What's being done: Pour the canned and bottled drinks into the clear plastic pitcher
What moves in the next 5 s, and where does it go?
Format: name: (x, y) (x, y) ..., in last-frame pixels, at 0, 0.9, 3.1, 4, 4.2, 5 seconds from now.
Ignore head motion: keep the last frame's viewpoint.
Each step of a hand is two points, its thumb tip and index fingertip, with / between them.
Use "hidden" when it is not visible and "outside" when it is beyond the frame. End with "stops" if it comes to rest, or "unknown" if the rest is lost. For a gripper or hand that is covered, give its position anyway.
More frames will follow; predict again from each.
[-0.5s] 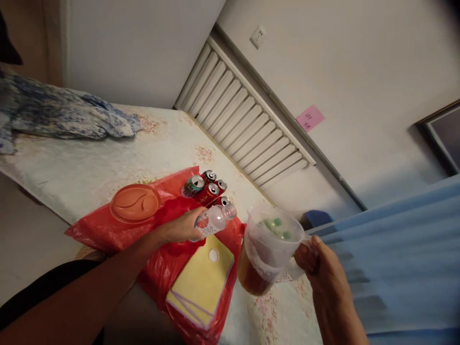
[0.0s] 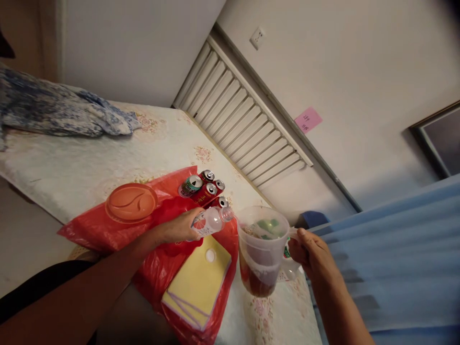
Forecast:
clear plastic pitcher: (262, 251) (264, 247) (263, 247) (242, 231) (218, 218) (201, 208)
clear bottle with red fruit label: (211, 221) (210, 223) (208, 225) (204, 202) (191, 190) (172, 178)
left hand: (198, 236)/(209, 216) (197, 237)/(207, 219) (197, 238)/(205, 222) (193, 219)/(200, 199) (190, 205)/(188, 185) (176, 195)/(164, 176)
right hand: (299, 227)/(303, 251) (292, 216)/(300, 235) (286, 214)/(294, 233) (286, 219)/(282, 236) (268, 211)/(262, 229) (240, 218)/(224, 222)

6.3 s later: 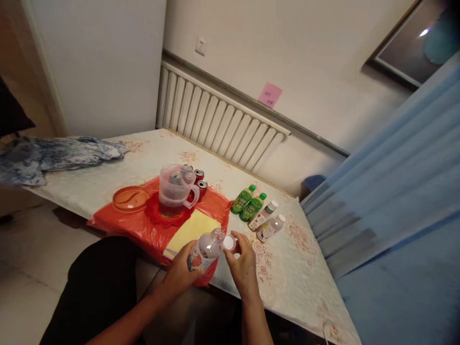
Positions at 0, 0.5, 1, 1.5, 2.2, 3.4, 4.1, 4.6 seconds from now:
clear bottle with red fruit label: (205, 251) (213, 260) (216, 265) (219, 266) (223, 271) (228, 262) (230, 259) (231, 259)
white bottle cap: (229, 243) (238, 252) (241, 257) (242, 259) (245, 266) (247, 248) (250, 246) (251, 247)
left hand: (202, 267)/(201, 242) (207, 280)/(208, 250) (209, 286)/(211, 255) (212, 288)/(214, 255) (213, 291)/(218, 259) (219, 281)/(223, 250) (223, 277)/(226, 249) (224, 278)/(227, 249)
right hand: (227, 247)/(228, 233) (236, 257)/(239, 237) (239, 262)/(240, 248) (242, 261)/(233, 248) (243, 266)/(236, 254) (244, 251)/(248, 237) (247, 248)/(254, 232) (246, 246)/(255, 234)

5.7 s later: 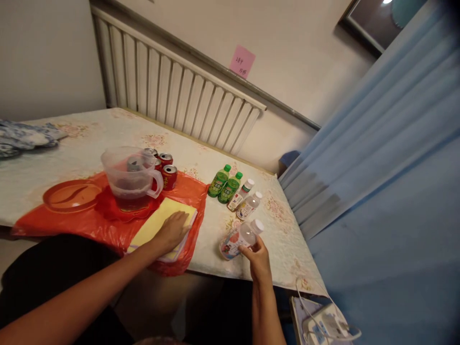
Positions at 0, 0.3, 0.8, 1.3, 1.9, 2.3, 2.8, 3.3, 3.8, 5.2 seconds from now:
clear bottle with red fruit label: (239, 241) (257, 233) (264, 219) (261, 215) (260, 214) (260, 214) (260, 214) (260, 214) (259, 215) (257, 218)
white bottle cap: (258, 226) (275, 221) (278, 209) (272, 206) (272, 204) (271, 204) (271, 204) (271, 205) (271, 205) (268, 208)
left hand: (188, 225)/(189, 216) (182, 222)/(184, 210) (183, 222)/(183, 210) (183, 221)/(183, 211) (183, 220)/(183, 210) (183, 221)/(183, 210) (183, 221)/(184, 211) (183, 221)/(183, 210) (182, 220)/(183, 210) (179, 219)/(180, 217)
right hand: (239, 246)/(246, 232) (257, 237)/(263, 228) (263, 222)/(269, 216) (259, 217)/(265, 213) (250, 222)/(256, 220) (251, 222)/(255, 221) (251, 223)/(256, 219) (251, 223)/(258, 219) (250, 223)/(256, 220) (242, 239)/(246, 234)

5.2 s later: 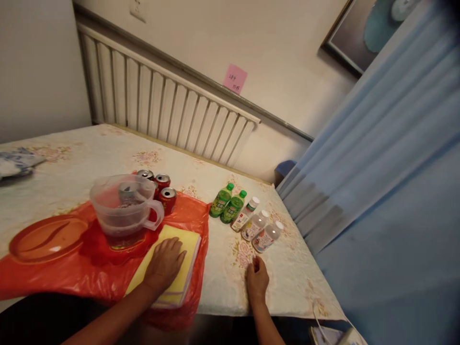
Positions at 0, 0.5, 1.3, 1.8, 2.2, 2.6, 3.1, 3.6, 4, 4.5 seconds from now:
clear plastic pitcher: (124, 210) (124, 210) (124, 210) (124, 210) (124, 210) (124, 210) (124, 210) (125, 209) (121, 209) (155, 184)
red drink can: (167, 200) (167, 200) (174, 197) (184, 204) (192, 209) (193, 235) (181, 246) (172, 257) (163, 257) (158, 247)
left hand: (183, 250)/(182, 246) (181, 249)/(182, 249) (179, 248)/(185, 244) (181, 247)/(185, 244) (181, 242)/(181, 231) (185, 250)/(184, 224) (171, 265)/(179, 234) (153, 283)/(171, 243) (142, 285)/(163, 245) (137, 273)/(157, 234)
right hand: (252, 264)/(254, 257) (251, 264)/(255, 258) (161, 203)/(173, 187) unknown

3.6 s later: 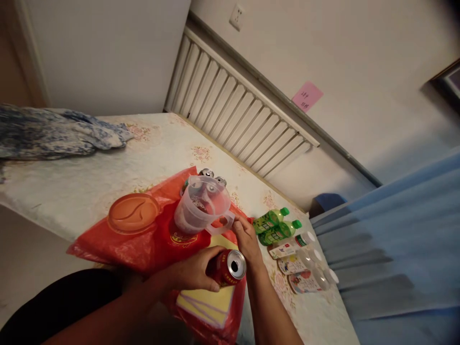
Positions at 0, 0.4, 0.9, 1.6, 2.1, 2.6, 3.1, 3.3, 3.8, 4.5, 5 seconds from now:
clear plastic pitcher: (201, 206) (200, 206) (248, 196) (265, 250) (258, 251) (257, 247) (255, 245) (253, 243) stops
red drink can: (228, 267) (222, 266) (219, 254) (210, 224) stops
left hand: (217, 293)/(231, 253) (211, 293)/(226, 254) (206, 277)/(222, 240) (204, 240)/(211, 215) stops
right hand: (234, 220)/(225, 220) (231, 207)/(231, 223) (290, 196)/(292, 216) (305, 229)/(311, 251) (290, 229)/(296, 245) (282, 222)/(294, 239) (278, 219)/(288, 234) (274, 217)/(287, 232) (271, 215)/(285, 229) stops

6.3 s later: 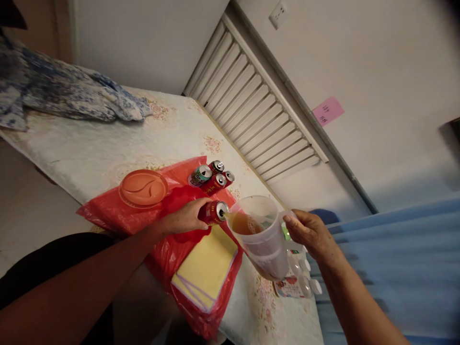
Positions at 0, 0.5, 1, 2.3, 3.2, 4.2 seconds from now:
clear plastic pitcher: (261, 237) (261, 237) (261, 237) hidden (218, 199) (214, 200)
red drink can: (215, 212) (214, 212) (214, 212) (209, 198) (194, 178) (187, 178)
left hand: (207, 225)/(217, 203) (207, 225)/(218, 206) (208, 226)/(218, 207) (205, 211)/(207, 191) (196, 191)/(190, 171) (191, 190)/(184, 170)

